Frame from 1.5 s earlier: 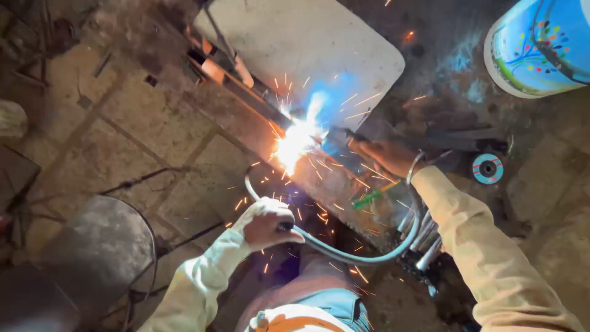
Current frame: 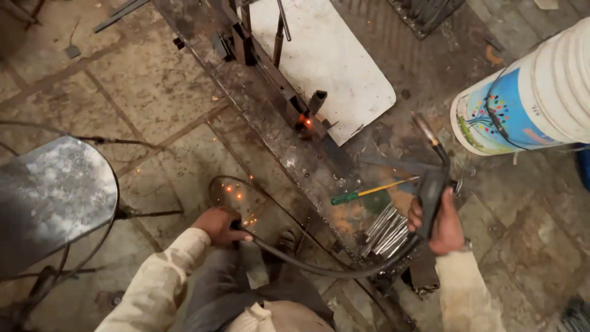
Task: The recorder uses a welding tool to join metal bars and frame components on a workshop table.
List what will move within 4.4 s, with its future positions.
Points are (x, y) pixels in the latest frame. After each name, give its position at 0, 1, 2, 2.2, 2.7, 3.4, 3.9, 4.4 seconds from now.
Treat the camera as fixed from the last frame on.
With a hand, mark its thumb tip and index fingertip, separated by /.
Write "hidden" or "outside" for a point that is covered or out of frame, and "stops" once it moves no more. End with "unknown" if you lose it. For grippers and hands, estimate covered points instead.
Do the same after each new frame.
black welding torch with cable: (433, 184) (300, 170) (294, 157) (295, 159) (297, 160) stops
left hand: (248, 240)/(238, 225) (290, 160)/(281, 151) (293, 159)/(284, 160) (292, 160)/(280, 165) (293, 164)/(275, 154) (292, 160)/(282, 162) (292, 163)/(283, 166) (292, 164)/(280, 161)
right hand: (450, 190)/(417, 191) (295, 185)/(291, 191) (293, 171)/(287, 183) (293, 170)/(284, 182) stops

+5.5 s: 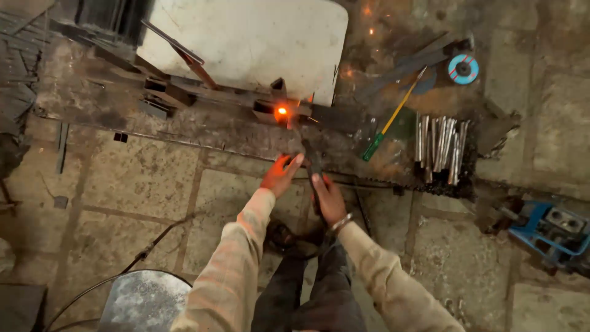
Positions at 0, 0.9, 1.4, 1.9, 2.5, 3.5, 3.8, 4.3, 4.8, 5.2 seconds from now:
black welding torch with cable: (309, 155) (494, 107) (346, 42) (214, 25) outside (127, 17) stops
short shiny steel rod: hidden hidden hidden hidden hidden hidden hidden hidden (401, 150) (189, 168)
left hand: (300, 160)/(287, 157) (247, 194)/(240, 179) (164, 156)/(164, 150) (71, 53)/(81, 56) (10, 42)/(25, 43) (41, 21)/(59, 29) (101, 71)/(111, 76) (107, 77)/(108, 72) (74, 51)/(84, 51) (51, 35)/(81, 35)
right hand: (317, 177)/(312, 189) (559, 151)/(440, 116) (381, 60)/(336, 50) (218, 38)/(230, 44) outside (52, 111)/(70, 105) (305, 207)/(308, 201) (383, 139)/(398, 143) (388, 165)/(387, 174) (181, 149)/(193, 143)

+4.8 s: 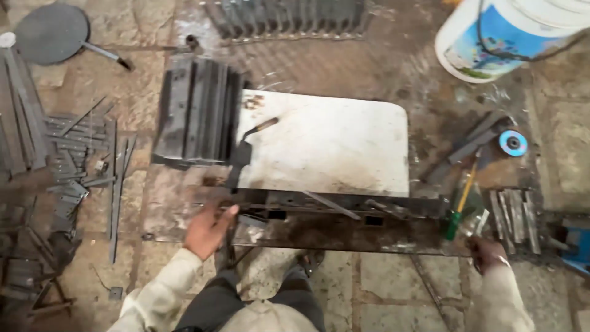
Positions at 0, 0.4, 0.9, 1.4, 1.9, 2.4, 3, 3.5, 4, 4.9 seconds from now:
short shiny steel rod: (481, 224) (376, 319) (252, 212) (276, 213) (290, 225) (282, 209) (282, 206) (282, 208) (283, 208) (285, 205)
small grey metal bracket: (252, 219) (252, 219) (252, 219) (252, 219) (252, 219) hidden hidden (254, 259) (257, 248) (283, 212)
left hand: (233, 210)/(227, 200) (224, 205)/(232, 192) (243, 210)/(261, 199) (251, 207)/(272, 189) (279, 216)/(292, 212) (273, 216)/(282, 208) (274, 212)/(283, 203) (275, 214)/(283, 204) (276, 209)/(285, 204) (279, 208)/(294, 202)
right hand: (471, 240)/(472, 248) (356, 297)/(359, 286) (246, 203)/(257, 200) (270, 211)/(280, 208) (278, 220)/(291, 225) (248, 234)/(262, 226) (251, 229)/(255, 226) (250, 260)/(258, 259) (255, 245)/(264, 253) (276, 200)/(287, 226)

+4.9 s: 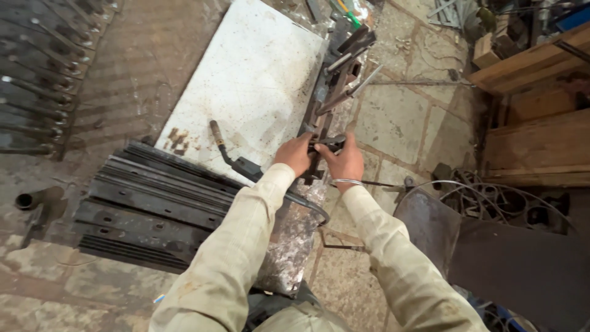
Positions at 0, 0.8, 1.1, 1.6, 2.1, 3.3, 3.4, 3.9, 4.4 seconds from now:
black welding torch with cable: (245, 168) (215, 159) (285, 250) (342, 238) (318, 216) (315, 207) (314, 205) (314, 207) (347, 260)
left hand: (314, 151)/(310, 136) (321, 159)/(304, 147) (317, 158)/(306, 145) (318, 158)/(309, 143) (318, 158)/(307, 147) (319, 160)/(311, 148) stops
right hand: (317, 146)/(341, 144) (254, 198)/(257, 190) (299, 259)/(296, 232) (340, 252)/(338, 246) (318, 222)/(313, 228) (312, 212)/(309, 222) (313, 212)/(310, 218) (311, 213)/(307, 221) (349, 265)/(339, 263)

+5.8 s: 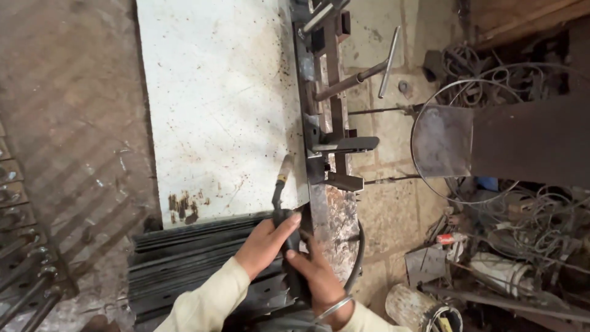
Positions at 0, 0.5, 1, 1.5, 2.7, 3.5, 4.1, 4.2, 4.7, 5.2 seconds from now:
black welding torch with cable: (286, 224) (270, 208) (278, 184) (275, 187) (282, 190) (288, 192) (295, 197) (297, 199) (302, 201) (305, 204)
left hand: (296, 218)/(295, 239) (280, 198)/(268, 224) (285, 177)/(284, 200) (284, 181)/(279, 202) (290, 182)/(283, 202) (296, 181)/(292, 200) (300, 187)/(298, 199) (302, 187)/(301, 198) (307, 191)/(306, 205) (311, 192)/(305, 193)
right hand: (289, 255)/(293, 231) (264, 237)/(271, 224) (270, 212)/(277, 203) (269, 215)/(271, 207) (278, 218)/(279, 211) (293, 219)/(291, 207) (305, 225)/(301, 213) (308, 226)/(304, 215) (314, 227)/(308, 216) (320, 229)/(314, 217)

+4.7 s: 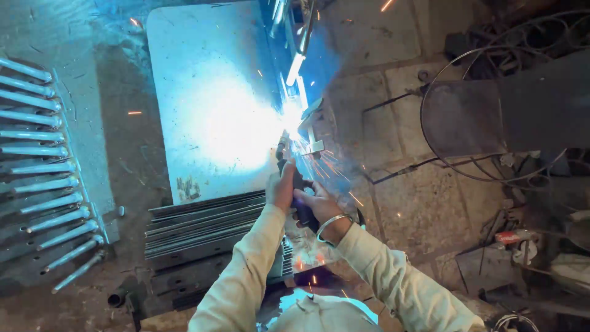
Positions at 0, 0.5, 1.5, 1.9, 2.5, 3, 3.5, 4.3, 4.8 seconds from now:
black welding torch with cable: (289, 171) (291, 172) (295, 174) (297, 173) (299, 173) (299, 174) (301, 174) (324, 194) (354, 181)
left hand: (292, 160)/(298, 177) (295, 161)/(297, 167) (300, 162)/(306, 181) (302, 162)/(305, 176) (304, 162)/(308, 179) (305, 163)/(308, 179) (306, 162)/(316, 184) (327, 200)/(319, 211) (334, 174)/(306, 172)
right hand: (298, 190)/(296, 184) (302, 190)/(302, 184) (310, 193)/(306, 185) (313, 192)/(308, 184) (316, 192)/(310, 184) (317, 192)/(312, 184) (319, 192)/(312, 184) (341, 225)/(338, 197) (362, 189)/(358, 194)

